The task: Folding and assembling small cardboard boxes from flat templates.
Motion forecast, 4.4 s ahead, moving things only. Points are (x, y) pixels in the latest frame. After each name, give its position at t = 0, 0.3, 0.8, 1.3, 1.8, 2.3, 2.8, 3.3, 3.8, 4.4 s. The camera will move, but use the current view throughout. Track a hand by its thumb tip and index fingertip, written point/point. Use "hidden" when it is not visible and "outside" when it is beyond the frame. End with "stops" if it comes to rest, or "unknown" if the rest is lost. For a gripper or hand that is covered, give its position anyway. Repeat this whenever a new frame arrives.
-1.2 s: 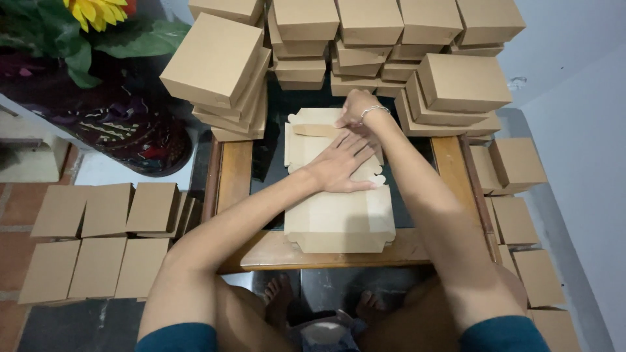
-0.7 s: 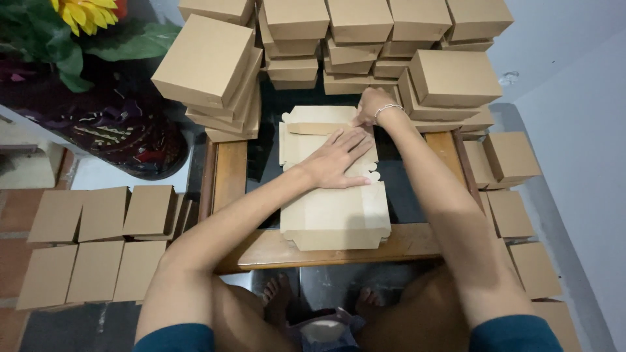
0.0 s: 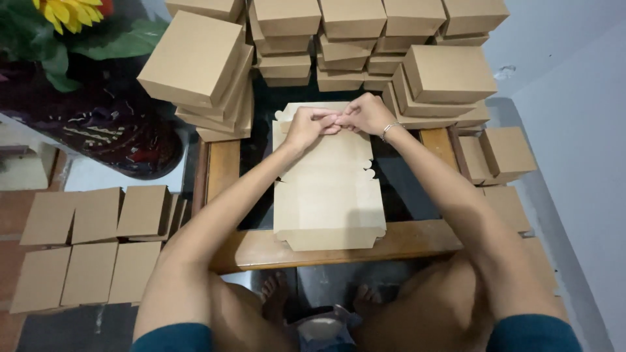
flat cardboard box template: (327, 178) (326, 180) (328, 178) (329, 178) (329, 178) (325, 177) (321, 176) (339, 148) (374, 152) (367, 174)
left hand: (336, 117)/(339, 111) (337, 122)/(340, 112) (338, 123)/(342, 115) (339, 123)/(342, 115) (344, 117)/(345, 113) (333, 138)/(336, 126) (319, 117)/(323, 121) (308, 74)/(313, 72) (307, 148)/(304, 152) (300, 176)/(287, 170)
right hand: (339, 123)/(340, 121) (337, 124)/(342, 122) (336, 125)/(342, 122) (336, 125)/(343, 122) (338, 123)/(343, 123) (361, 147)/(370, 138) (356, 147)/(368, 146) (375, 150)/(396, 145) (389, 110)/(406, 92) (353, 147)/(356, 130)

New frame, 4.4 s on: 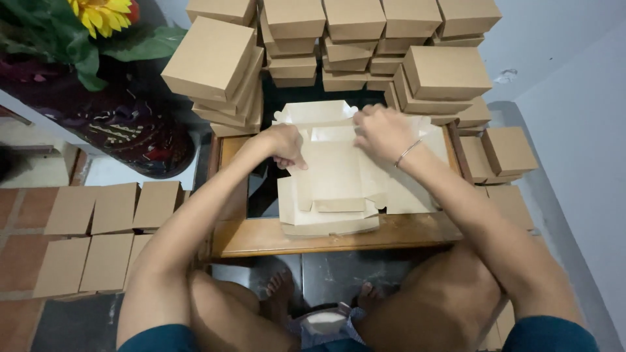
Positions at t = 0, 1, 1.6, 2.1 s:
left hand: (305, 170)/(293, 165) (303, 212)/(307, 187) (307, 204)/(308, 189) (304, 186)/(305, 183)
right hand: (355, 142)/(358, 127) (318, 205)/(326, 191) (316, 207)/(328, 192) (317, 201)/(327, 191)

